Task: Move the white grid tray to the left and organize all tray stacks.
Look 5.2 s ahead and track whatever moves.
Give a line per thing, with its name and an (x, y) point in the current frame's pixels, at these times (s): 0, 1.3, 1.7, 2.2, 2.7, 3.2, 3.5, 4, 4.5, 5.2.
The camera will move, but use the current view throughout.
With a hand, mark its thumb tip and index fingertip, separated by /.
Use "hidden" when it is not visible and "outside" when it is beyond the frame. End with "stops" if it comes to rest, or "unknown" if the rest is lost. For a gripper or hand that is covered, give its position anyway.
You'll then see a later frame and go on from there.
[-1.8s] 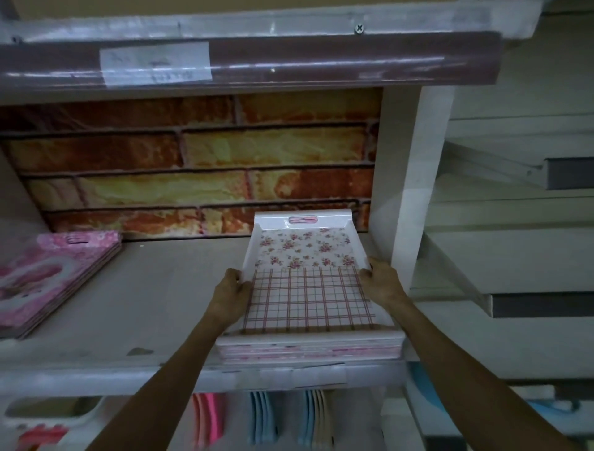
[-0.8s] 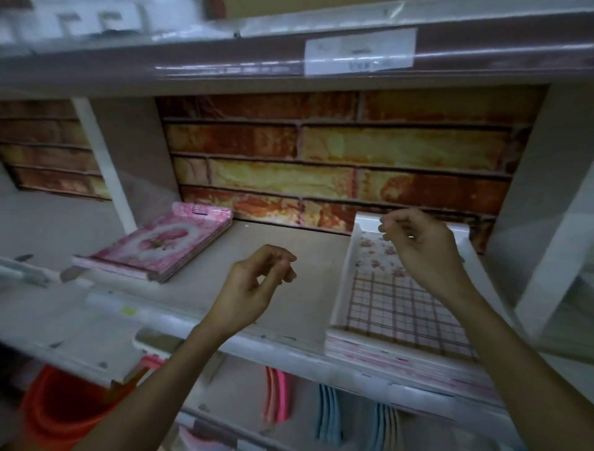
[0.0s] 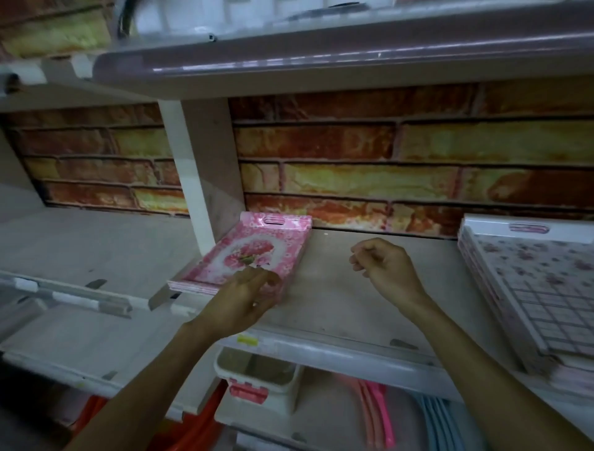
stack of pink floral trays: (249, 254) (259, 258) (307, 240) (417, 246) (546, 245) (555, 256) (546, 276) (537, 289) (542, 294) (538, 300)
left hand: (276, 299)/(277, 284) (278, 296)/(287, 278) (276, 234)/(280, 228) (395, 221)/(392, 224) (531, 227)/(518, 237) (551, 232)/(543, 245) (539, 252)/(513, 264) (532, 261)/(505, 272) (546, 266)/(545, 282) (527, 280)/(499, 264)
right hand: (359, 252)/(352, 254) (291, 252)/(290, 253) (352, 222)/(349, 216) (530, 221)/(520, 221) outside outside outside outside outside outside

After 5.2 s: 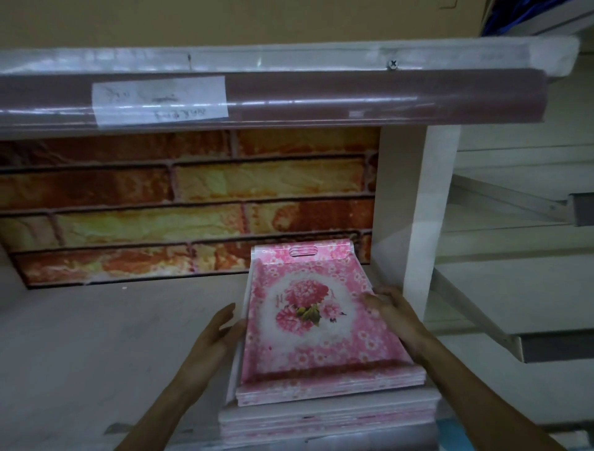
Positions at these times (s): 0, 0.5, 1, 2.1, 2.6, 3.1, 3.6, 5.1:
stack of white grid-pattern trays: (329, 417) (329, 417) (323, 395) outside hidden hidden hidden outside
stack of pink floral trays: (314, 321) (316, 321) (310, 312) (155, 445) hidden hidden hidden outside
left hand: (246, 320)/(239, 303) (252, 297)/(260, 299) (257, 297)/(268, 301) outside unknown
right hand: (360, 293)/(369, 289) (364, 294)/(364, 285) (353, 289)/(350, 297) (240, 345)/(234, 328) outside unknown

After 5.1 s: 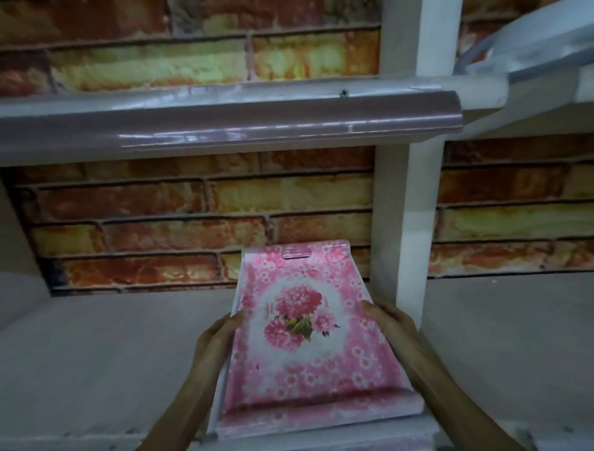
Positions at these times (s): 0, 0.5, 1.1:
stack of white grid-pattern trays: (325, 437) (334, 404) (320, 410)
left hand: (245, 316)/(250, 317) (257, 307)/(258, 312) (258, 309)/(260, 315)

